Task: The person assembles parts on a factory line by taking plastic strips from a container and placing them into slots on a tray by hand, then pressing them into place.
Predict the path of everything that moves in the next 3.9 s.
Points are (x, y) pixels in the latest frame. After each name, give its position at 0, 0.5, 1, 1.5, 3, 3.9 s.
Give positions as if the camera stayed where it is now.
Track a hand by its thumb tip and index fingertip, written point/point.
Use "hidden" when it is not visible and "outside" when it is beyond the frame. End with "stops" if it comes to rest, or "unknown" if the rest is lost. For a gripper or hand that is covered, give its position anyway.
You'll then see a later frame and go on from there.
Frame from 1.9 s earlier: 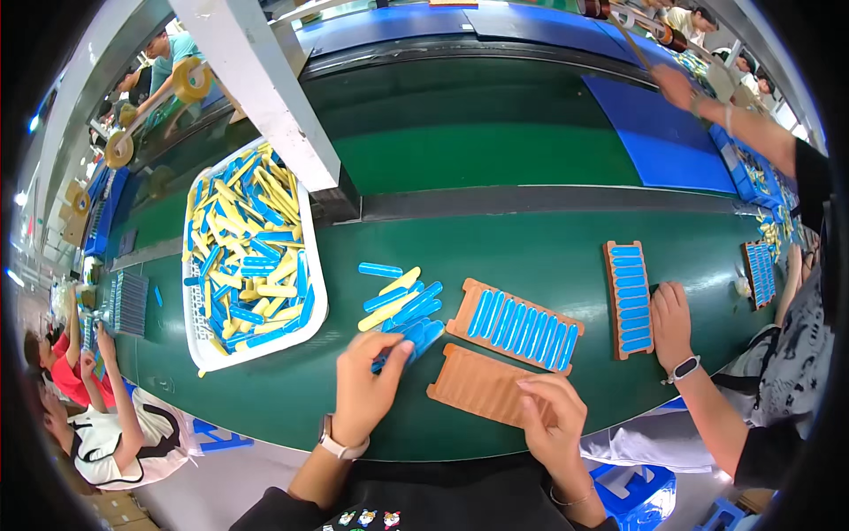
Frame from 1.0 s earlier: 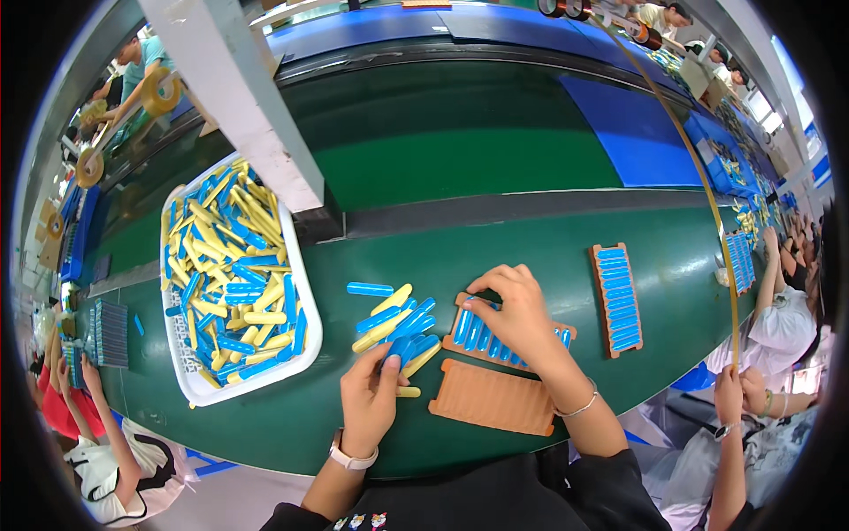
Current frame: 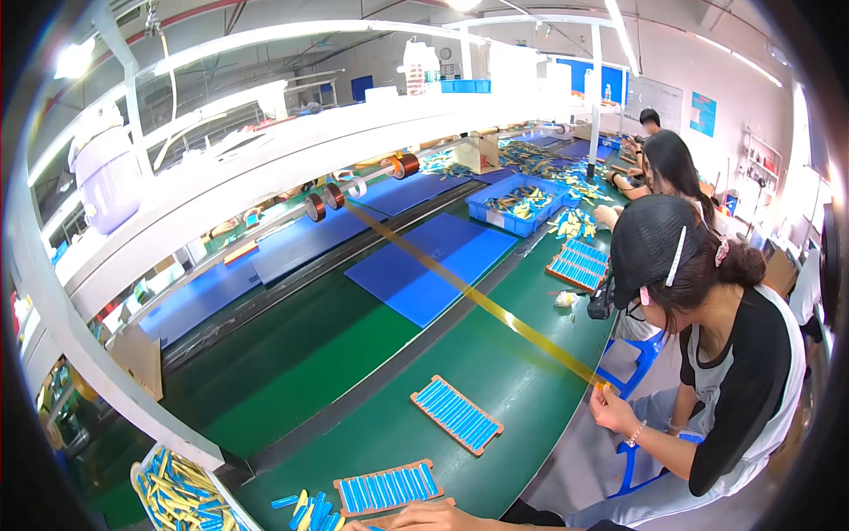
blue plastic strip: outside (347, 526) outside (344, 518) (379, 525) (391, 530)
blue plastic strip: hidden outside outside (363, 529) outside outside
left hand: (370, 525)/outside (351, 530)/(350, 522) outside/(370, 529) (353, 526)/(346, 511) (377, 526)/(373, 518) outside/(398, 523)
right hand: outside (466, 523)/(459, 517) outside/(461, 514) (437, 507)/(437, 490) unknown

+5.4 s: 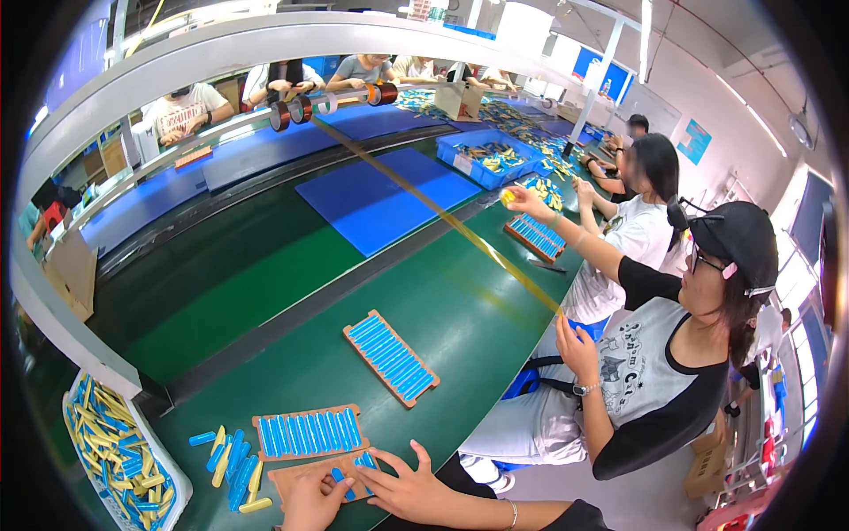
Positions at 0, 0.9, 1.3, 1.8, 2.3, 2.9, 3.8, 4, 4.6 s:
blue plastic strip: (342, 483) (364, 502) (355, 470) (364, 480) (353, 477) stops
blue plastic strip: hidden hidden hidden hidden hidden (277, 462) (355, 491) (354, 485) (350, 477)
left hand: (350, 478)/(340, 487) (368, 505)/(338, 465) (361, 508)/(350, 495) (382, 513)/(366, 487) (254, 475)/(233, 461) (272, 476)/(273, 470) (353, 511)/(353, 512) (370, 519)/(366, 522) (368, 517)/(355, 493)
right hand: (371, 499)/(365, 480) (360, 490)/(351, 478) (353, 456)/(342, 444) (390, 481)/(385, 473) (394, 451)/(391, 446) (382, 459)/(377, 448) (362, 477)/(355, 472) (355, 479)/(351, 476) (362, 476)/(357, 464)

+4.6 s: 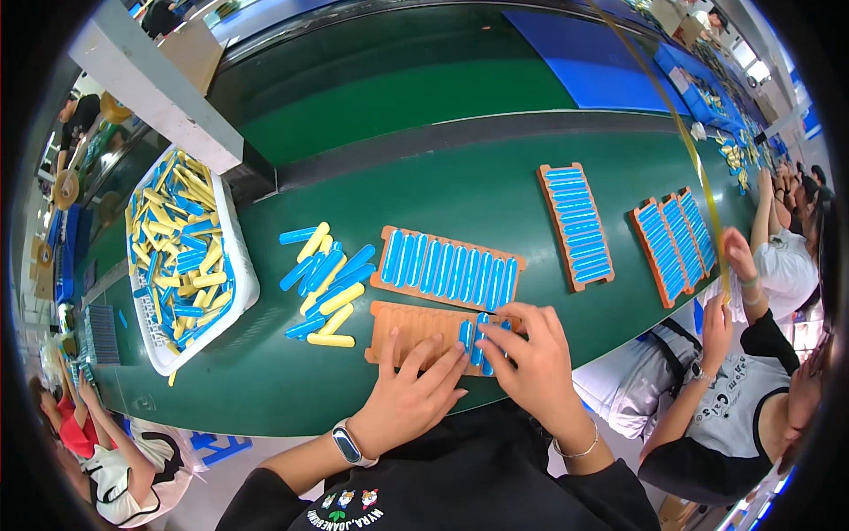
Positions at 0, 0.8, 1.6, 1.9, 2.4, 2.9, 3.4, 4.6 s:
blue plastic strip: (466, 340) (431, 328) (465, 363) (472, 342) (464, 336) stops
blue plastic strip: hidden hidden hidden hidden (309, 326) (372, 348) (451, 353) (454, 344)
left hand: (455, 394)/(461, 362) (442, 377)/(442, 349) (475, 394)/(471, 361) (468, 369)/(462, 334) (314, 353)/(315, 335) (352, 357)/(351, 354) (410, 356)/(435, 339) (359, 323)/(350, 310)
right hand: (486, 347)/(489, 329) (491, 365)/(496, 350) (494, 366)/(498, 348) (466, 380)/(470, 359) (444, 407)/(451, 353) (457, 380)/(466, 348) (464, 380)/(472, 365) (479, 370)/(486, 346)

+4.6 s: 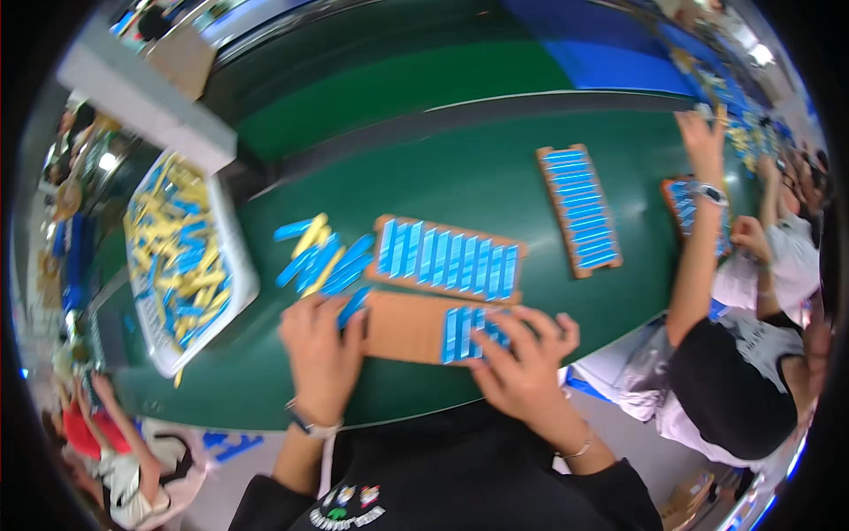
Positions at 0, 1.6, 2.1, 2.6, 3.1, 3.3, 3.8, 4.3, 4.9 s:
blue plastic strip: (353, 307) (453, 328) (429, 333) hidden hidden hidden hidden hidden hidden
blue plastic strip: hidden hidden (316, 316) (386, 336) (412, 345) (451, 312) (419, 334) hidden hidden
blue plastic strip: hidden hidden hidden hidden (365, 308) (324, 325) (358, 339) (415, 345) (396, 310)
left hand: (353, 318)/(343, 306) (434, 377)/(434, 342) (295, 331)/(292, 314) (355, 346)/(355, 333) (354, 326)/(365, 318) (322, 331)/(322, 319) (345, 344)/(347, 331) (357, 330)/(350, 310) (314, 303)/(310, 294)
right hand: (477, 361)/(481, 336) (461, 303)/(462, 291) (441, 320)/(441, 298) (385, 343)/(374, 320) (416, 367)/(402, 358) (421, 358)/(411, 348) (427, 370)/(423, 349) (427, 372)/(414, 365) (399, 357)/(394, 333)

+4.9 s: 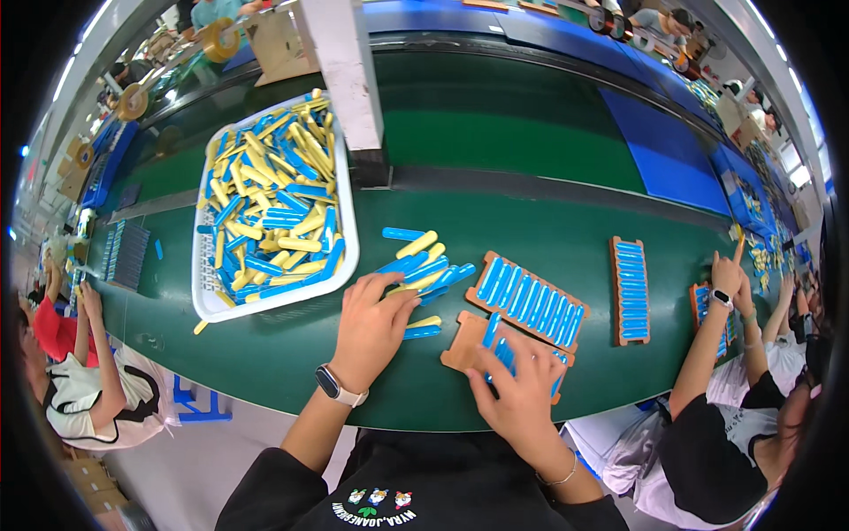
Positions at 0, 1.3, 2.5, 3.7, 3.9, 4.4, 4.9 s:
blue plastic strip: (419, 332) (464, 343) hidden hidden hidden hidden hidden
left hand: (412, 302)/(411, 293) (465, 349)/(452, 314) (430, 328)/(437, 319) (487, 396)/(508, 369) (488, 389)/(508, 365) (466, 384)/(483, 362) (465, 388)/(487, 359)
right hand: (476, 373)/(484, 351) (488, 369)/(497, 356) (447, 354)/(452, 344) (558, 390)/(571, 377) (555, 387)/(570, 372) (505, 390)/(516, 369) (512, 390)/(522, 371)

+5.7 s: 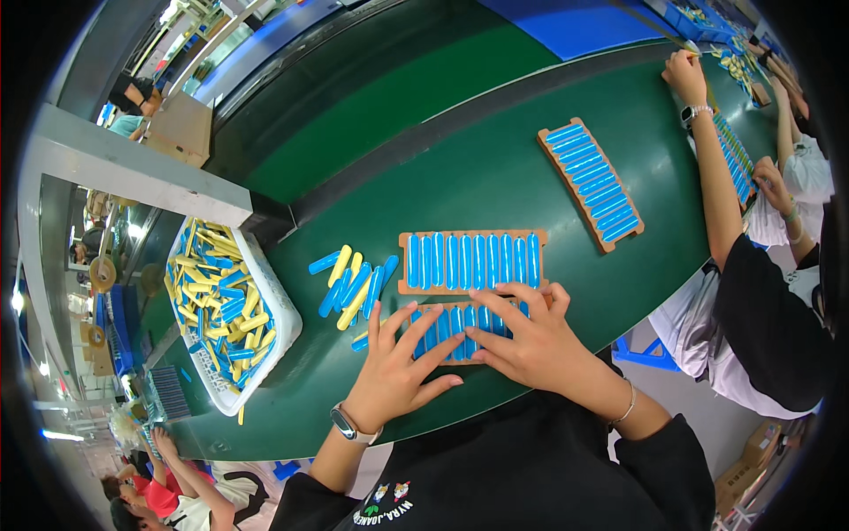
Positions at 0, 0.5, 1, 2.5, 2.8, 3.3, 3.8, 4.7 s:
orange slotted tray: (475, 331) (474, 331) (489, 289) hidden (543, 254) (543, 254) (543, 254) hidden
orange slotted tray: (474, 262) (473, 265) (500, 221) hidden (590, 227) (590, 227) (590, 227) hidden
bunch of blue and yellow strips: (353, 284) (353, 284) (353, 284) (377, 278) (353, 276) (358, 263) (357, 257) (312, 265)
left hand: (458, 381)/(459, 341) (452, 365)/(438, 301) (459, 307)/(460, 242) (438, 292)/(366, 242) (412, 265)/(343, 223) (363, 258)/(349, 259) (371, 262)/(356, 253) (352, 231)/(341, 231)
right hand: (480, 359)/(481, 332) (478, 282)/(487, 210) (534, 242)/(546, 192) (407, 224)/(397, 191) (357, 253)/(350, 217) (390, 237)/(377, 232) (378, 281)/(371, 246) (402, 290)/(381, 254)

